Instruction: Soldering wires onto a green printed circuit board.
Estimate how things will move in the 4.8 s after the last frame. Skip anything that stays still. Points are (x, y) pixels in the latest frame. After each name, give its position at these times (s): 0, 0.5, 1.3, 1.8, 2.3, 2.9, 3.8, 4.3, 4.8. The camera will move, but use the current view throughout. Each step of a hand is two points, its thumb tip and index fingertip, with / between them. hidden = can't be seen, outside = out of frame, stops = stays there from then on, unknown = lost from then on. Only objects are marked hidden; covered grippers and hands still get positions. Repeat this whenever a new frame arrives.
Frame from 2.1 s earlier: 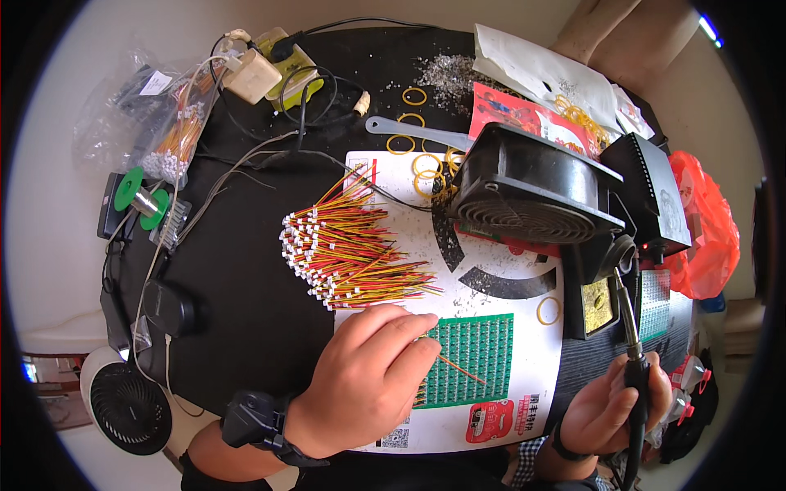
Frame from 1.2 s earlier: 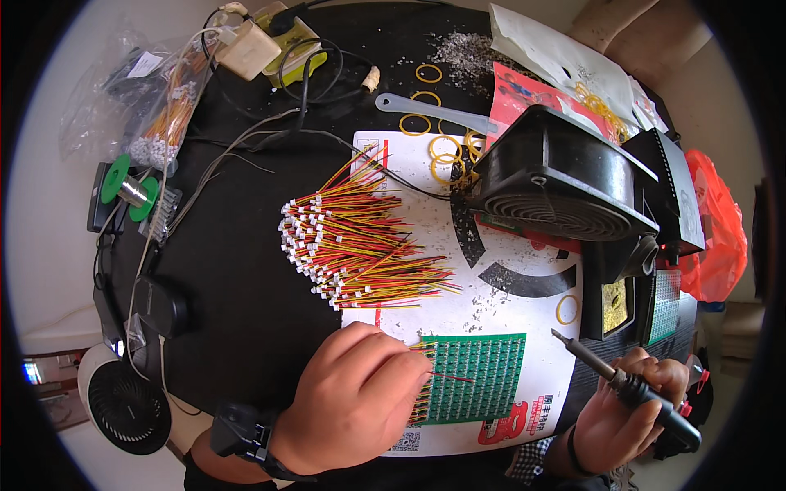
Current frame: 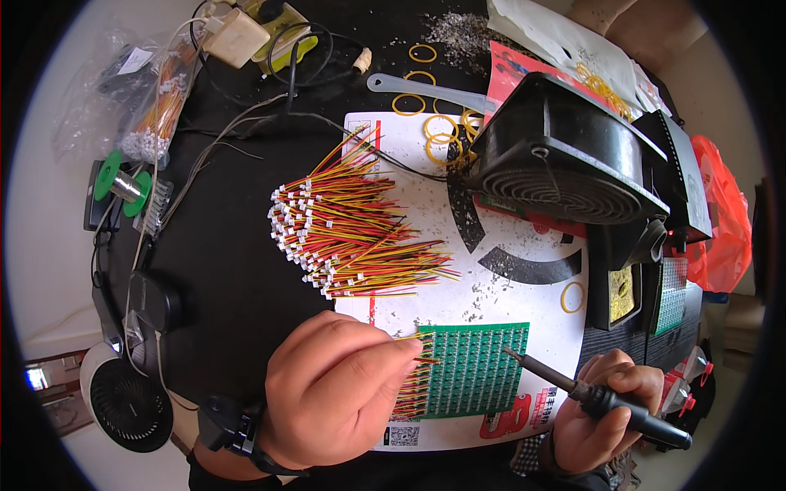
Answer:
black-handled soldering iron: (592, 398) (596, 399) (560, 414) (542, 399) (684, 356) (661, 300) (595, 374) (531, 396) (528, 392)
red-yellow-black wire with white connector: (421, 358) (419, 363) (440, 371) (443, 358) (443, 368) (442, 369) (444, 349) (434, 347) (438, 343)
left hand: (395, 356)/(410, 346) (396, 359)/(407, 348) (407, 376)/(428, 362) (410, 371)/(436, 355) (416, 376)/(438, 363) (418, 370)/(436, 365) (415, 366)/(437, 353) (415, 367)/(433, 351) (418, 370)/(429, 354)
right hand: (622, 414)/(616, 377) (625, 419)/(620, 378) (569, 448)/(586, 393) (537, 417)/(570, 385) (657, 367)/(697, 363) (659, 329)/(679, 303) (634, 390)/(621, 355) (525, 416)/(556, 383) (523, 410)/(552, 382)

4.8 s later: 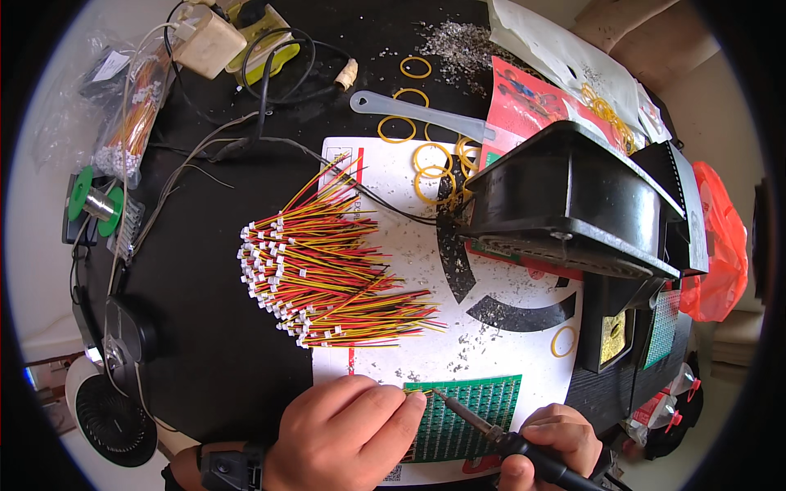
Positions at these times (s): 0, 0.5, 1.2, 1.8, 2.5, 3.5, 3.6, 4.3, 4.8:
right hand: (504, 462)/(536, 435) (508, 466)/(542, 435) (508, 466)/(539, 438) (502, 466)/(534, 437) (514, 468)/(544, 437) (517, 459)/(543, 436) (518, 459)/(543, 435) (513, 458)/(538, 434) (526, 461)/(549, 434)

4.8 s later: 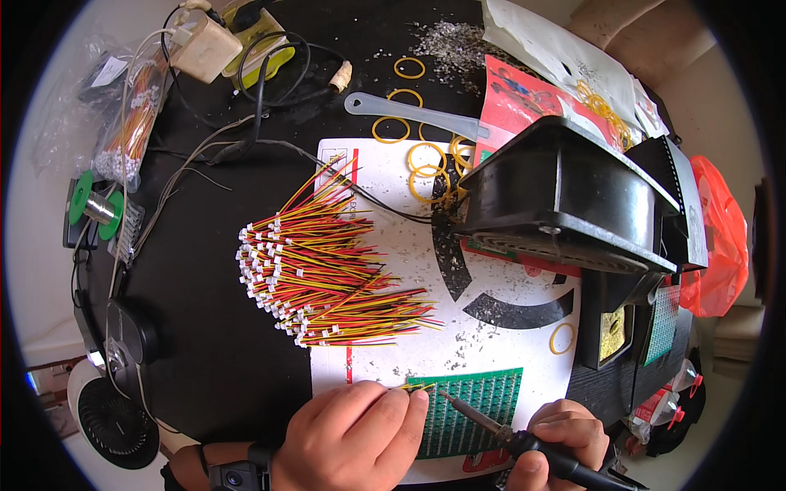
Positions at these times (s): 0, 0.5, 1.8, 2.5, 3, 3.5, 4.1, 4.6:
black-handled soldering iron: (522, 444) (544, 445) (545, 444) (540, 449) (535, 447) (527, 444) (514, 442) (511, 444)
red-yellow-black wire with white connector: (411, 388) (391, 385) stops
red-yellow-black wire with white connector: hidden hidden (354, 351) (346, 411) (427, 451) (432, 394) (429, 390) (428, 390)
left hand: (408, 422)/(414, 400) (317, 359)/(328, 353) (314, 381)/(326, 379) (378, 428)/(388, 413) (412, 429)/(433, 417) (403, 412)/(424, 398) stops
right hand: (526, 457)/(549, 430) (551, 457)/(567, 431) (551, 458)/(569, 431) (537, 466)/(566, 438) (538, 457)/(560, 435) (527, 456)/(551, 431) (501, 454)/(537, 434) (507, 456)/(536, 436)

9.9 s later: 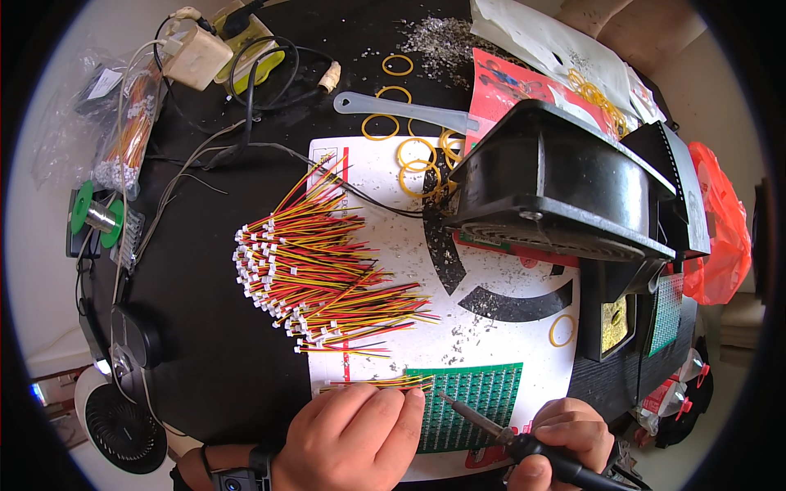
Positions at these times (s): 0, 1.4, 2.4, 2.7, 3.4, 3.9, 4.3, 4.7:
black-handled soldering iron: hidden (545, 447) (523, 451) (519, 449) stops
red-yellow-black wire with white connector: (413, 385) (380, 390) (380, 390) (380, 390) (380, 390) hidden hidden hidden
red-yellow-black wire with white connector: hidden (342, 348) (371, 441) (410, 434) (425, 401) (423, 396) stops
left hand: (405, 418)/(411, 399) (300, 361)/(291, 362) (370, 439)/(376, 431) (390, 424)/(402, 421) (398, 417)/(414, 407) stops

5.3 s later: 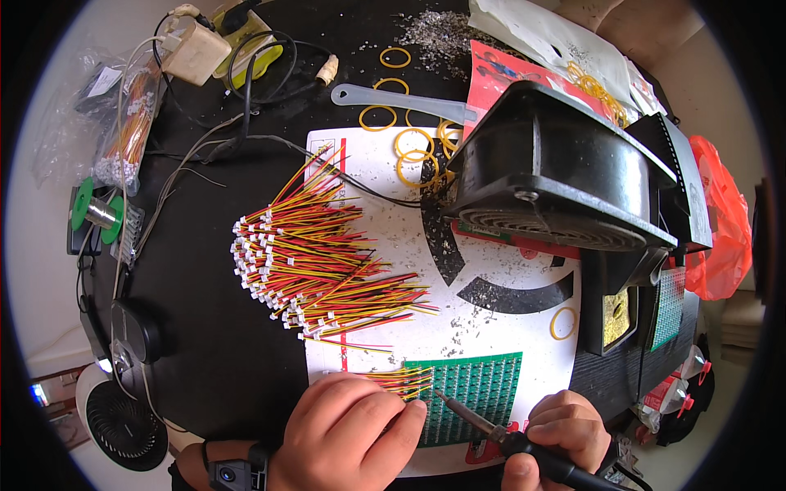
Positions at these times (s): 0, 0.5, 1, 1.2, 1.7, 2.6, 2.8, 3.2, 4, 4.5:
black-handled soldering iron: (515, 444) (507, 442) (508, 442) (509, 443) (520, 448) (514, 446) (520, 450) (528, 450) (538, 447) (535, 448)
red-yellow-black wire with white connector: (418, 390) (415, 392) (417, 393) (418, 393) (420, 393) (422, 392) (414, 392) (419, 389) (379, 390) (379, 390)
red-yellow-black wire with white connector: (345, 345) (345, 345) (345, 345) (345, 345) (345, 345) (345, 345) (345, 345) (345, 345) (344, 344) (377, 443)
left hand: (405, 417)/(413, 409) (404, 416)/(411, 407) (408, 417)/(414, 408) (407, 416)/(412, 408) (407, 416)/(415, 406) (407, 417)/(414, 405) (401, 417)/(409, 404) (404, 413)/(416, 401) (287, 357)/(300, 348) (357, 409)/(362, 417)
right hand: (506, 460)/(540, 434) (500, 456)/(532, 435) (496, 455)/(538, 429) (501, 458)/(534, 436) (511, 462)/(545, 435) (506, 459)/(537, 437) (506, 461)/(539, 435) (531, 462)/(559, 435) (540, 454)/(565, 433) (532, 457)/(562, 432)

